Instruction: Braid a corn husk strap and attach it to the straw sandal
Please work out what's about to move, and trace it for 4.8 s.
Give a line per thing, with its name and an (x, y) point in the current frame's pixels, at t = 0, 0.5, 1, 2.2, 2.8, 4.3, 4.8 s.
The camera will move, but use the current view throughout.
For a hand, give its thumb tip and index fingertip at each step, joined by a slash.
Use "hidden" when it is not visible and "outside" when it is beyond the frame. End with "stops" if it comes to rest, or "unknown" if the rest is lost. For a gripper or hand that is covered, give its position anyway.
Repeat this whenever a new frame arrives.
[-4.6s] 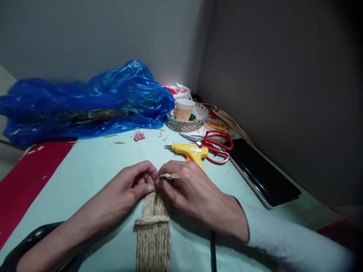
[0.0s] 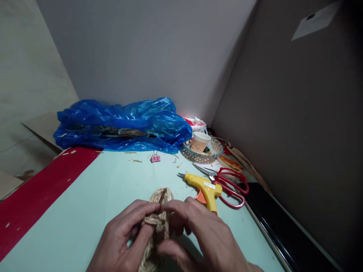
woven straw sandal: (155, 233) (164, 231) (159, 231) (160, 247) (157, 246) (160, 238) (159, 236)
braided corn husk strap: (163, 215) (171, 194) (171, 202) (169, 214) (164, 224) (166, 208) (167, 202)
right hand: (157, 249)/(159, 212) (170, 227)/(165, 217) (172, 224)/(172, 187) (171, 227)/(164, 212) (166, 234)/(157, 219) (167, 223)/(165, 222) (168, 212)/(165, 213)

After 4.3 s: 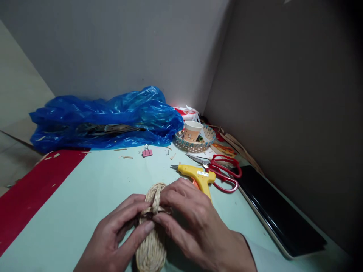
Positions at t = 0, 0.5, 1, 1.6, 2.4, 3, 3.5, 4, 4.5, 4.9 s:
woven straw sandal: (152, 233) (150, 232) (153, 231) (146, 239) (124, 250) (123, 245) (122, 250) (121, 250) (123, 251) (126, 251)
braided corn husk strap: (157, 202) (158, 196) (164, 188) (139, 179) (115, 186) (119, 185) (134, 190) (140, 194) (143, 194) (147, 196)
red-handled scissors: (214, 167) (214, 167) (214, 167) (214, 166) (213, 165) (209, 180) (169, 206) (170, 207) (173, 207) (173, 207)
left hand: (152, 219)/(160, 207) (150, 210)/(162, 204) (142, 191)/(148, 175) (141, 174)/(144, 175) (117, 167)/(125, 163) (125, 171)/(132, 176) (139, 190)/(144, 192) (143, 194)/(144, 211) (142, 198)/(144, 214) (144, 200)/(153, 211)
right hand: (157, 217)/(155, 217) (157, 207)/(154, 209) (166, 187)/(164, 183) (202, 163)/(193, 159) (224, 172)/(215, 168) (204, 178)/(191, 157) (182, 216)/(171, 205) (180, 216)/(167, 205) (188, 216)/(175, 215) (186, 217)/(177, 215)

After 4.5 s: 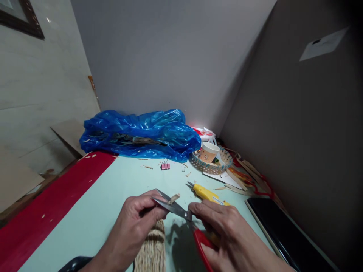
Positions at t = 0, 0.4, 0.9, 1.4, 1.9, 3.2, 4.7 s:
woven straw sandal: (151, 249) (153, 251) (154, 253) (155, 255) (156, 251) (162, 261) (163, 269)
braided corn husk strap: (168, 203) (171, 206) (173, 207) (173, 207) (171, 204) (161, 230) (167, 231)
red-handled scissors: (192, 222) (192, 222) (192, 225) (190, 225) (188, 223) hidden (233, 192)
left hand: (167, 207)/(169, 221) (168, 209)/(175, 221) (169, 212)/(172, 228) (171, 210)/(179, 224) (170, 209)/(175, 224) (155, 224)/(166, 226) (157, 248)/(168, 238)
right hand: (204, 236)/(192, 231) (203, 237)/(194, 231) (202, 240)/(199, 239) (196, 236)/(194, 235) (191, 234)/(191, 231) (222, 191)/(211, 187) (171, 238)/(171, 250)

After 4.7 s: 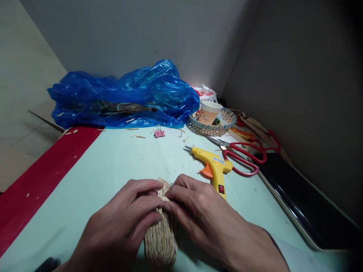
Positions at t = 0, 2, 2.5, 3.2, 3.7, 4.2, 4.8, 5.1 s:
woven straw sandal: (161, 229) (163, 204) (160, 188) (160, 191) (159, 194) (155, 195) (151, 194) (148, 194)
braided corn husk strap: (163, 195) (169, 192) (164, 183) (158, 193) (158, 197) (157, 199) (156, 200) (155, 202)
left hand: (153, 211)/(164, 201) (142, 199)/(165, 190) (155, 187)/(148, 184) (154, 189)/(152, 180) (155, 183)/(155, 178) (152, 188)/(150, 190) (152, 190)/(142, 190) (152, 191)/(130, 193)
right hand: (167, 201)/(168, 211) (173, 182)/(168, 190) (173, 184)/(169, 200) (167, 196)/(160, 208) (165, 200)/(153, 206) (164, 202)/(158, 212) (163, 202)/(160, 207) (162, 204)/(151, 208)

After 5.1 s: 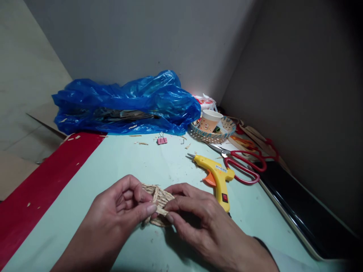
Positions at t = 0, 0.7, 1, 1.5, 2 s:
woven straw sandal: (155, 203) (162, 196) (158, 185) (164, 203) (167, 199)
braided corn husk strap: (162, 212) (162, 199) (166, 197) (167, 202) (168, 197)
left hand: (159, 201)/(138, 203) (154, 181)/(151, 184) (162, 189)/(164, 186) (165, 197)/(164, 197) (166, 195)/(163, 185)
right hand: (169, 213)/(158, 218) (169, 201)/(161, 216) (171, 197)/(166, 209) (178, 193)/(172, 188) (176, 204)/(170, 189)

